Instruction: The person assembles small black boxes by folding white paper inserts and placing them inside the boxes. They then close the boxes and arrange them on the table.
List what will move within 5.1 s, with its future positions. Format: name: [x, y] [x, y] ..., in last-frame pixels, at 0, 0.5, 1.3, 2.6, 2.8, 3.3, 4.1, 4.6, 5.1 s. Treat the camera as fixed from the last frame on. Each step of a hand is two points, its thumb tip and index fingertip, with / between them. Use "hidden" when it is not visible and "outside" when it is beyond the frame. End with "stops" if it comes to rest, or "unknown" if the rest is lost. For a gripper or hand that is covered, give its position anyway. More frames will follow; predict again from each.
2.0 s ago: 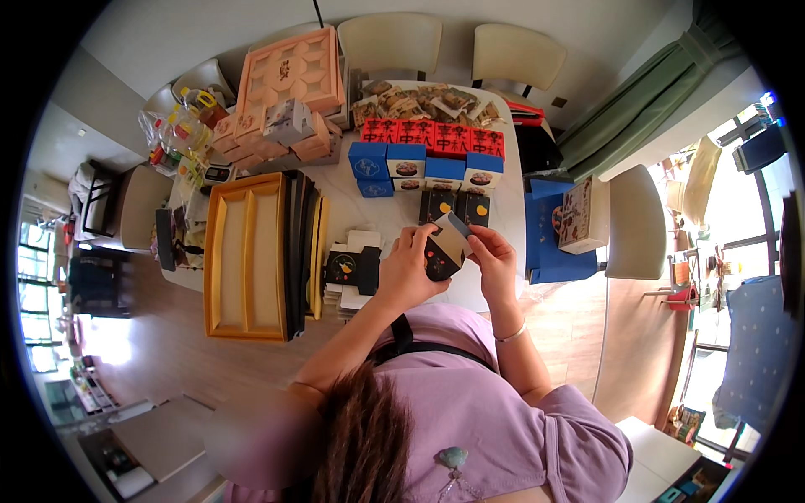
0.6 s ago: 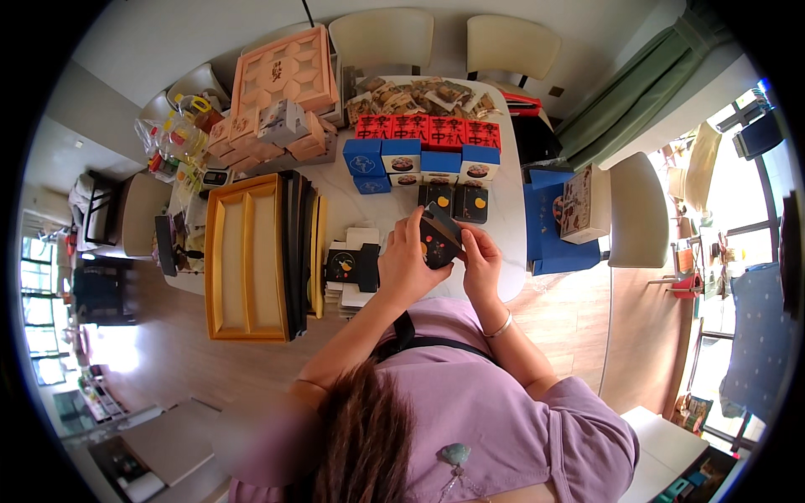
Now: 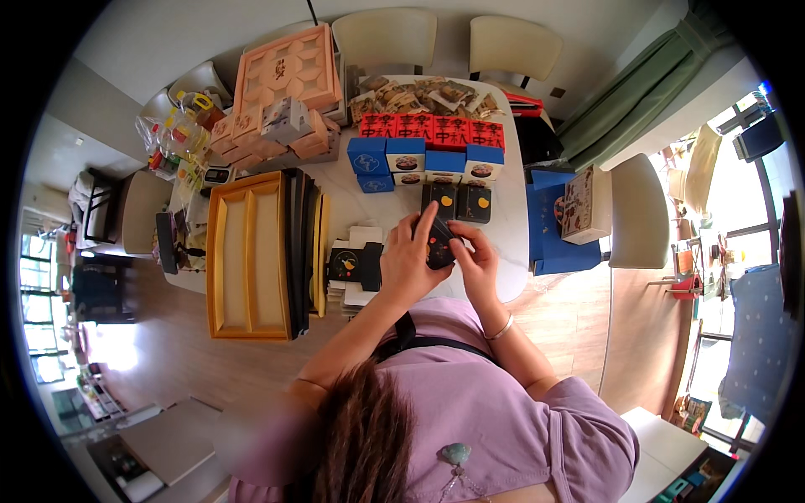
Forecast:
small black box with moon print: [439, 244] [413, 239] [384, 207] [418, 194] stops
small black box with moon print: hidden hidden hidden hidden hidden [358, 263] [378, 255] [371, 246] [426, 222]
small black box with yellow dot: [439, 197] [439, 197] [439, 197] [454, 205] [465, 203] stops
small black box with yellow dot: [474, 204] [474, 204] [475, 204] [493, 205] stops
left hand: [447, 263]/[433, 207] [419, 236]/[422, 210] [394, 223]/[375, 214] [420, 222]/[408, 203] [417, 222]/[406, 204] [347, 268]/[331, 250] [358, 256]/[356, 256] [344, 243]/[345, 243] [386, 216]/[408, 210]
right hand: [450, 243]/[452, 228] [429, 277]/[448, 214] [444, 245]/[457, 214] [446, 182]/[444, 168] [448, 186]/[446, 176] [417, 263]/[415, 261] [397, 265]/[403, 256] [402, 251]/[399, 250] [464, 217]/[455, 208]

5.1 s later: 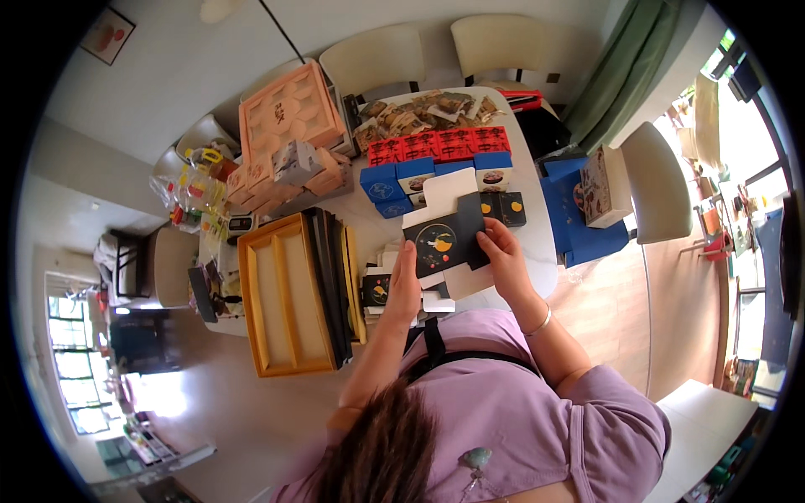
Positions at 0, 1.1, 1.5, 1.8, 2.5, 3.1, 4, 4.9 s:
small black box with moon print: [447, 239] [460, 273] [463, 284] [461, 281] [459, 270] [452, 265] [450, 267] [423, 265]
blue and white box: [454, 169] [454, 169] [454, 169] [454, 169] [454, 169] [454, 169] [454, 169] [454, 210]
left hand: [407, 240]/[427, 231] [452, 273]/[439, 245] [447, 277]/[448, 264] [454, 270]/[443, 250] [472, 295]/[444, 248] [468, 284]/[430, 230] [467, 281]/[449, 242] [441, 275]/[407, 247]
right hand: [483, 228]/[473, 220] [479, 253]/[465, 246] [482, 252]/[471, 255] [483, 247]/[473, 254] [480, 260]/[468, 238] [475, 257]/[473, 250] [462, 265]/[459, 251] [473, 222]/[459, 209]

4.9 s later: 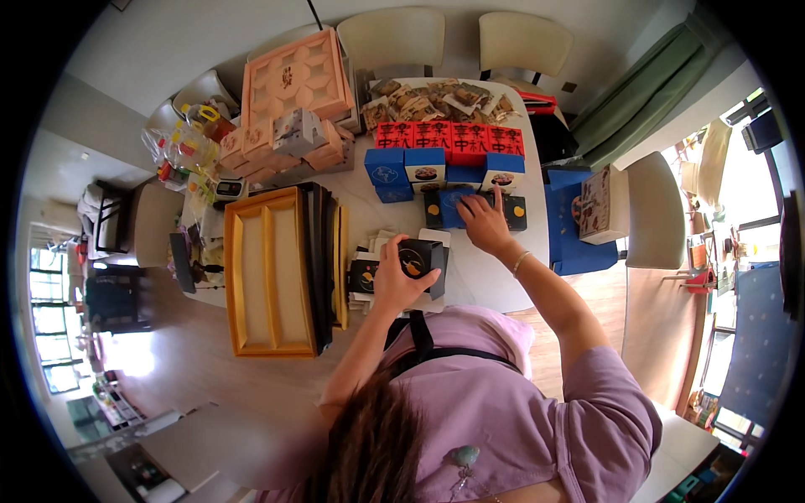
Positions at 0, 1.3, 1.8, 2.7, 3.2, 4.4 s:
small black box with moon print: [419, 259] [432, 263] [432, 262] [456, 235] [450, 252] [449, 270]
blue and white box: [458, 206] [462, 169] stops
left hand: [436, 271]/[405, 238] [446, 281]/[416, 239] [447, 280]/[418, 238] [417, 227]/[438, 226] [408, 229]/[450, 239] [452, 313]/[432, 233]
right hand: [472, 220]/[461, 204] [476, 176]/[473, 154] [475, 173]/[472, 151] [463, 257]/[476, 228] [463, 254]/[467, 240] [469, 253]/[456, 251]

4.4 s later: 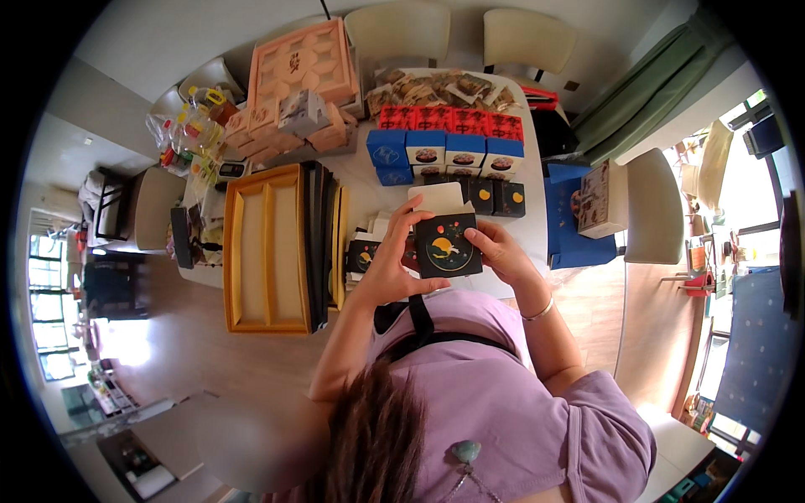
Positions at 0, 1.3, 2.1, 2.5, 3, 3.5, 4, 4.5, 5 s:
small black box with moon print: [447, 245] [461, 235] [465, 237] [475, 235] [469, 232] stops
left hand: [448, 287]/[429, 207] [452, 230]/[448, 211] [446, 217]/[460, 217] [472, 240]/[441, 198] [480, 259]/[451, 209] [471, 250]/[447, 195] [470, 247]/[446, 193] [468, 250]/[463, 195] [475, 248]/[458, 196]
right hand: [466, 229]/[454, 230] [492, 212]/[482, 208] [489, 217]/[482, 208] [497, 209]/[491, 203] [489, 214]/[481, 208] [489, 221]/[485, 209] [483, 224]/[482, 215] [479, 221]/[480, 213] [466, 231]/[470, 211]

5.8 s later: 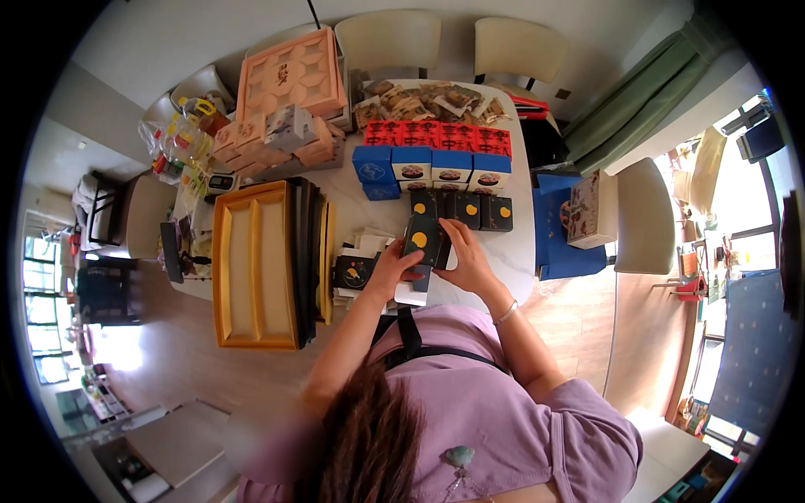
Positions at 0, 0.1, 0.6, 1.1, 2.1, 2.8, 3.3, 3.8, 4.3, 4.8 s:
small black box with moon print: [425, 241] [416, 237] [386, 212] stops
small black box with moon print: [410, 277] [410, 277] [410, 277] [410, 277] [421, 263] [419, 252] [435, 263] [449, 276] [448, 296] [457, 276]
left hand: [413, 247]/[413, 238] [410, 248]/[399, 236] [395, 222]/[382, 221] [393, 232]/[377, 224] [408, 265]/[405, 264] [375, 237]/[398, 226] [433, 284]/[414, 249] [450, 295]/[433, 247] [441, 295]/[433, 266] [470, 305]/[440, 236]
right hand: [433, 273]/[442, 221] [432, 271]/[438, 222] [447, 251]/[449, 221] [447, 251]/[451, 229] [434, 279]/[436, 273] [424, 283]/[435, 257] [460, 280]/[445, 262] [474, 256]/[459, 241] [472, 253]/[461, 248] [485, 240]/[479, 237]

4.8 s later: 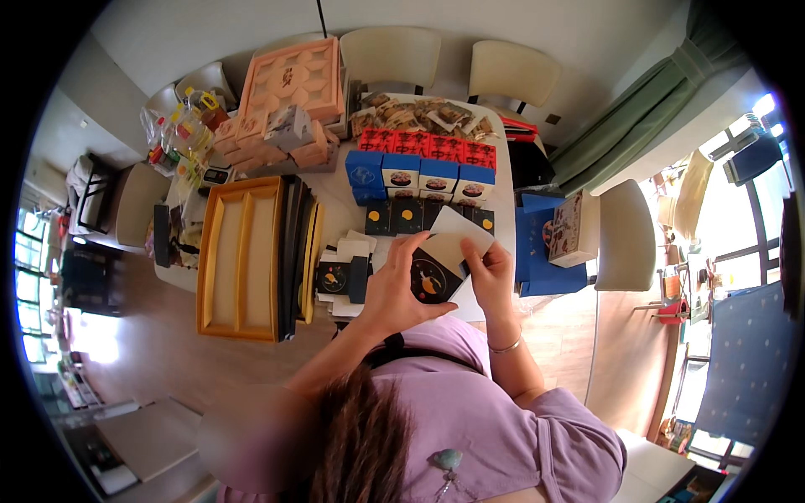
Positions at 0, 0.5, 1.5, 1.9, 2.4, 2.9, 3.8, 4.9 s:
small black box with moon print: [438, 272] [435, 270] [422, 259] [426, 258] [423, 260] [425, 261] [427, 273] [421, 268]
left hand: [449, 303]/[424, 232] [441, 297]/[430, 243] [432, 281]/[411, 220] [432, 281]/[418, 221] [427, 281]/[414, 225] [429, 279]/[420, 227] [422, 293]/[439, 254] [409, 255]/[415, 257]
right hand: [466, 241]/[461, 238] [449, 258]/[441, 233] [454, 252]/[450, 238] [458, 251]/[455, 243] [449, 254]/[449, 251] [446, 257]/[448, 249] [436, 271]/[443, 250] [439, 286]/[437, 257]

